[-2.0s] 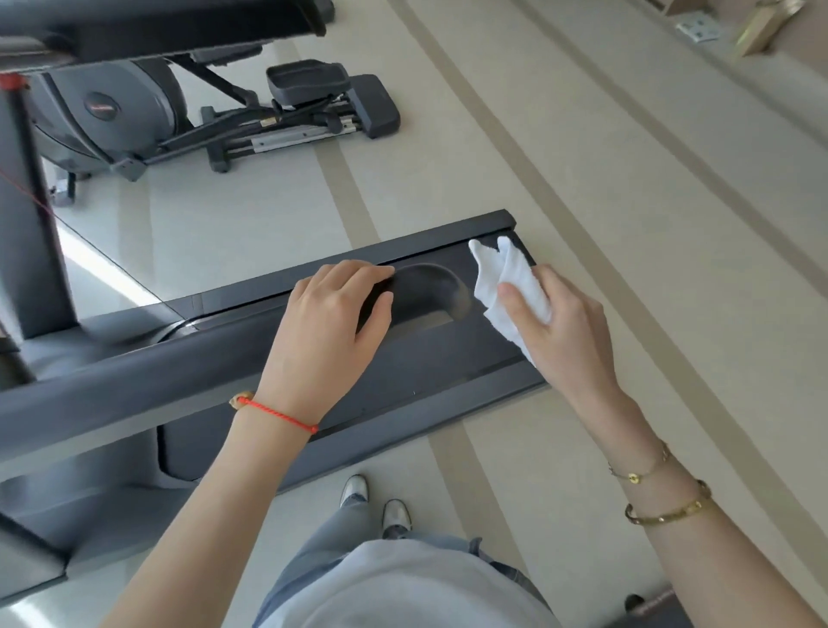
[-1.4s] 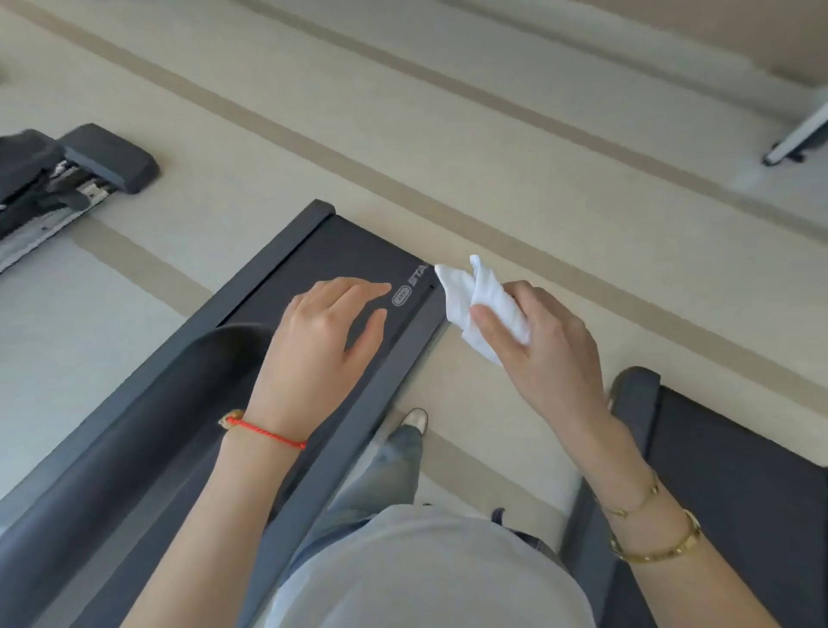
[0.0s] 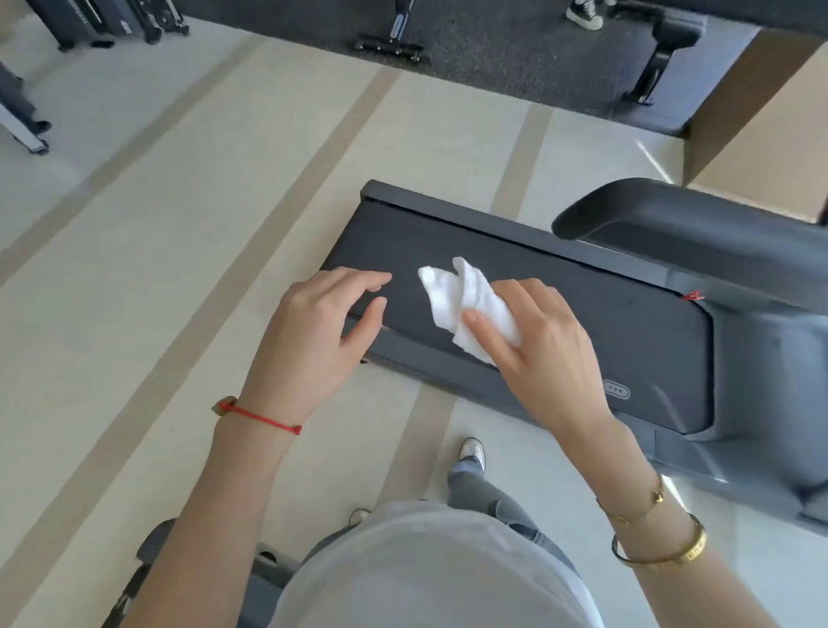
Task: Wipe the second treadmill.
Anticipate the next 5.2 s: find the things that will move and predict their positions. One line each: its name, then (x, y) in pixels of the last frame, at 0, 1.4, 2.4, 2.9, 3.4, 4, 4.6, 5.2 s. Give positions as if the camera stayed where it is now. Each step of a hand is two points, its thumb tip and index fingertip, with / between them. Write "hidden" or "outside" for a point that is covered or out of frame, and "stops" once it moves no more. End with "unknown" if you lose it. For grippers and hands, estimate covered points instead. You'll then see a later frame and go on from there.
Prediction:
white cleaning cloth: (471, 300) (697, 212) (709, 207) (699, 195) (709, 209) (696, 199) (825, 240) outside
left hand: (375, 299)/(384, 280) (631, 190)/(635, 185) (624, 192)/(628, 179) (597, 206)/(600, 187) (617, 188)/(620, 180) (645, 186)/(641, 190) (764, 210)/(748, 218) outside
right hand: (476, 308)/(489, 309) (718, 189)/(717, 212) (709, 178)/(736, 220) (693, 173)/(719, 213) (718, 169)/(743, 215) (710, 168)/(728, 211) outside outside

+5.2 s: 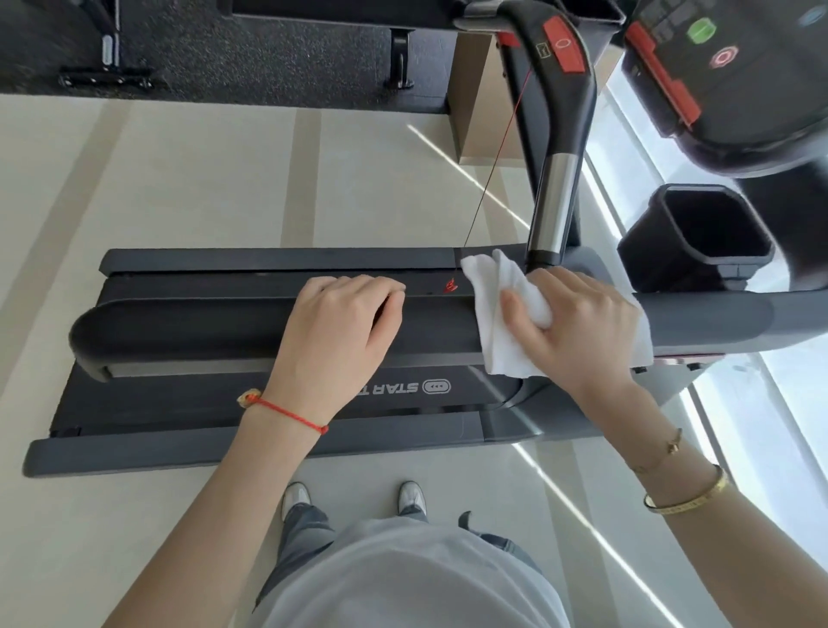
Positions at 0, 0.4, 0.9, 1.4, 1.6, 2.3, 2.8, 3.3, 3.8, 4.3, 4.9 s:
white cleaning cloth: (520, 303) (388, 306) (198, 304) (149, 305) (206, 304) (128, 306) (110, 308) (204, 316) (428, 306) (650, 310) (678, 317)
left hand: (391, 290)/(397, 299) (291, 301)/(304, 293) (113, 314)/(137, 288) (56, 324)/(96, 301) (49, 325)/(92, 300) (61, 334)/(93, 306) (61, 335)/(90, 314) (101, 316)/(131, 288) (343, 304)/(351, 299) (544, 305)/(529, 299) (601, 304)/(589, 295)
right hand: (520, 277)/(544, 307) (379, 279)/(421, 310) (176, 287)/(227, 303) (131, 280)/(179, 311) (192, 274)/(237, 312) (115, 277)/(160, 306) (110, 270)/(146, 306) (203, 257)/(248, 307) (427, 278)/(453, 309) (657, 273)/(677, 306) (679, 304)/(691, 291)

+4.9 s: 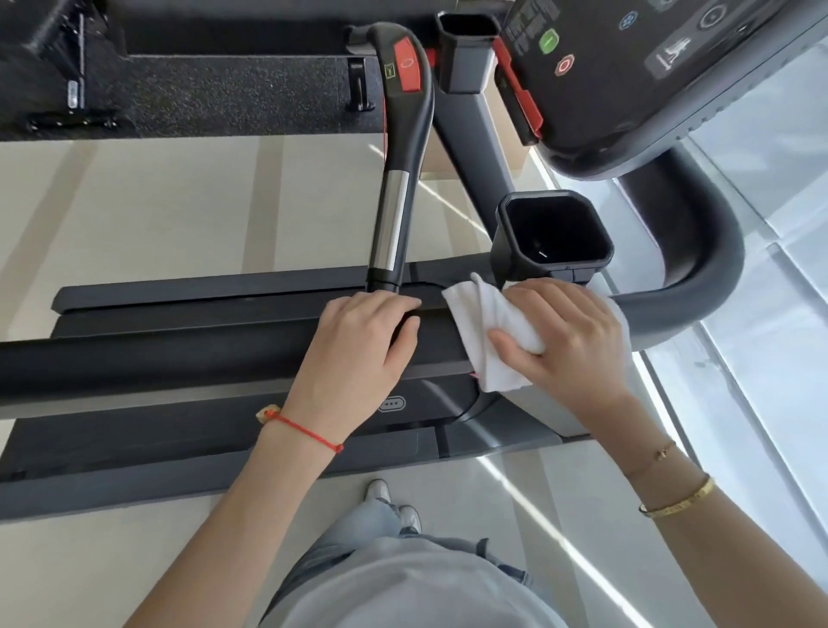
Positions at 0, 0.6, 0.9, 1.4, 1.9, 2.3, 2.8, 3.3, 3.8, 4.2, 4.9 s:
white cleaning cloth: (502, 326) (545, 154) (538, 216) (536, 221) (530, 221) (558, 218) (560, 225) (533, 225) (523, 227) (533, 224) (550, 219)
left hand: (410, 319)/(414, 309) (482, 232)/(482, 226) (507, 227)/(498, 221) (509, 226)/(496, 222) (512, 228)/(500, 215) (520, 224)/(502, 192) (518, 226)/(501, 192) (514, 230)/(502, 208) (515, 229)/(501, 210) (515, 229)/(500, 204) (516, 227)/(500, 202)
right hand: (495, 313)/(518, 298) (550, 132)/(563, 140) (533, 210)/(530, 191) (534, 215)/(529, 197) (532, 213)/(531, 198) (564, 219)/(577, 191) (562, 224)/(567, 186) (540, 213)/(521, 198) (531, 214)/(508, 199) (542, 224)/(528, 185) (558, 216)/(563, 186)

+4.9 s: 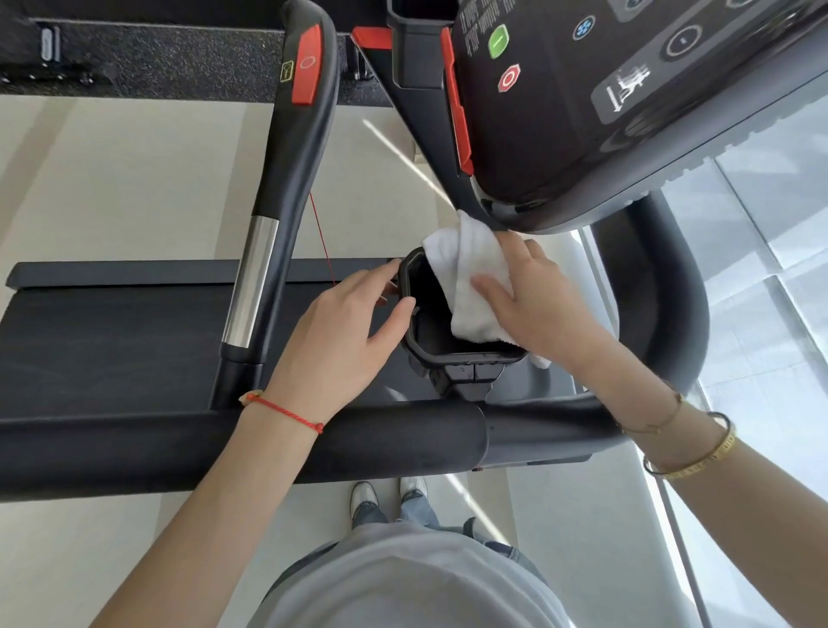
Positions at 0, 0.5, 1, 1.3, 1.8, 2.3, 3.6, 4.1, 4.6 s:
white cleaning cloth: (474, 274) (449, 279) (444, 282) (493, 289) (488, 293) (444, 277) (524, 298) (433, 380) (432, 373)
left hand: (408, 297)/(402, 255) (408, 297)/(400, 251) (407, 299)/(406, 266) (409, 296)/(401, 255) (409, 297)/(398, 253) (406, 299)/(397, 256) (398, 298)/(396, 255) (375, 304)/(388, 274) (380, 307)/(391, 277)
right hand: (479, 274)/(495, 232) (464, 270)/(463, 239) (449, 281)/(445, 243) (488, 312)/(518, 284) (485, 304)/(512, 288) (463, 270)/(459, 260) (528, 318)/(536, 280) (441, 380)/(463, 369) (441, 356)/(477, 381)

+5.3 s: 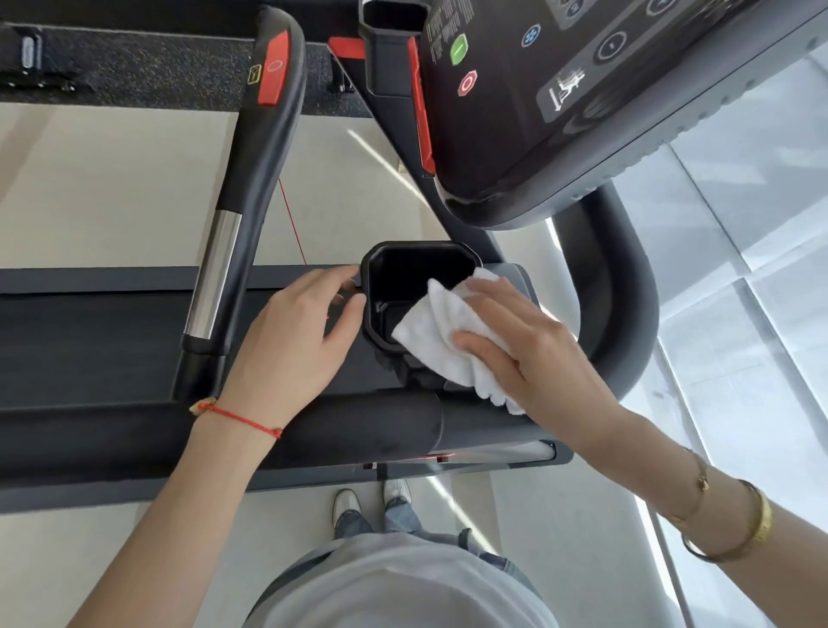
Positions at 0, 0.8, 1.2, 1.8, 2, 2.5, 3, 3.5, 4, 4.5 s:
white cleaning cloth: (450, 331) (460, 322) (450, 315) (441, 306) (432, 313) (446, 296) (457, 311) (398, 343) (393, 329) (377, 319)
left hand: (357, 295)/(366, 265) (362, 290)/(368, 261) (361, 292)/(367, 260) (365, 289)/(360, 255) (366, 290)/(361, 256) (366, 290)/(363, 255) (362, 291)/(364, 257) (337, 300)/(345, 269) (325, 307)/(336, 274) (325, 313)/(335, 279)
right hand: (461, 329)/(460, 324) (456, 287)/(473, 287) (445, 288)/(446, 243) (419, 280)/(408, 225) (385, 272)/(366, 245) (430, 301)/(469, 223) (457, 296)/(478, 279) (385, 373)/(390, 315) (370, 342)/(420, 333) (348, 315)/(400, 311)

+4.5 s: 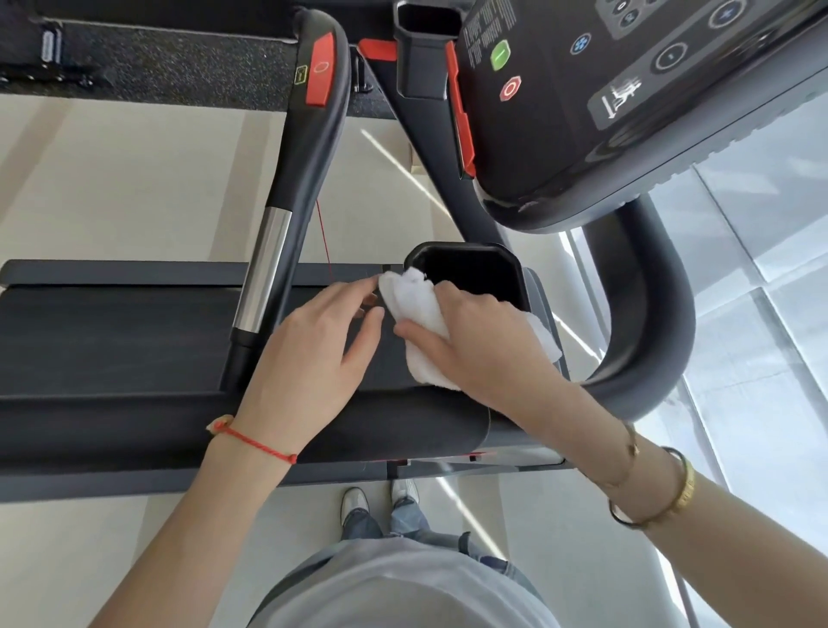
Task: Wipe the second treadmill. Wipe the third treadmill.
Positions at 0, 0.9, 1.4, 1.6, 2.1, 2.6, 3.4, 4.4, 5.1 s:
white cleaning cloth: (422, 319) (448, 272) (479, 279) (494, 280) (499, 289) (516, 326) (416, 342) outside outside
left hand: (376, 311)/(382, 279) (415, 297)/(405, 264) (417, 296)/(408, 257) (415, 297)/(409, 258) (415, 298)/(416, 265) (407, 303)/(409, 266) (317, 357)/(315, 315) unknown
right hand: (396, 314)/(443, 311) (443, 266)/(438, 241) (483, 287)/(498, 225) (491, 282)/(518, 241) (492, 277)/(513, 279) (519, 336)/(514, 290) (417, 364)/(413, 310) outside outside

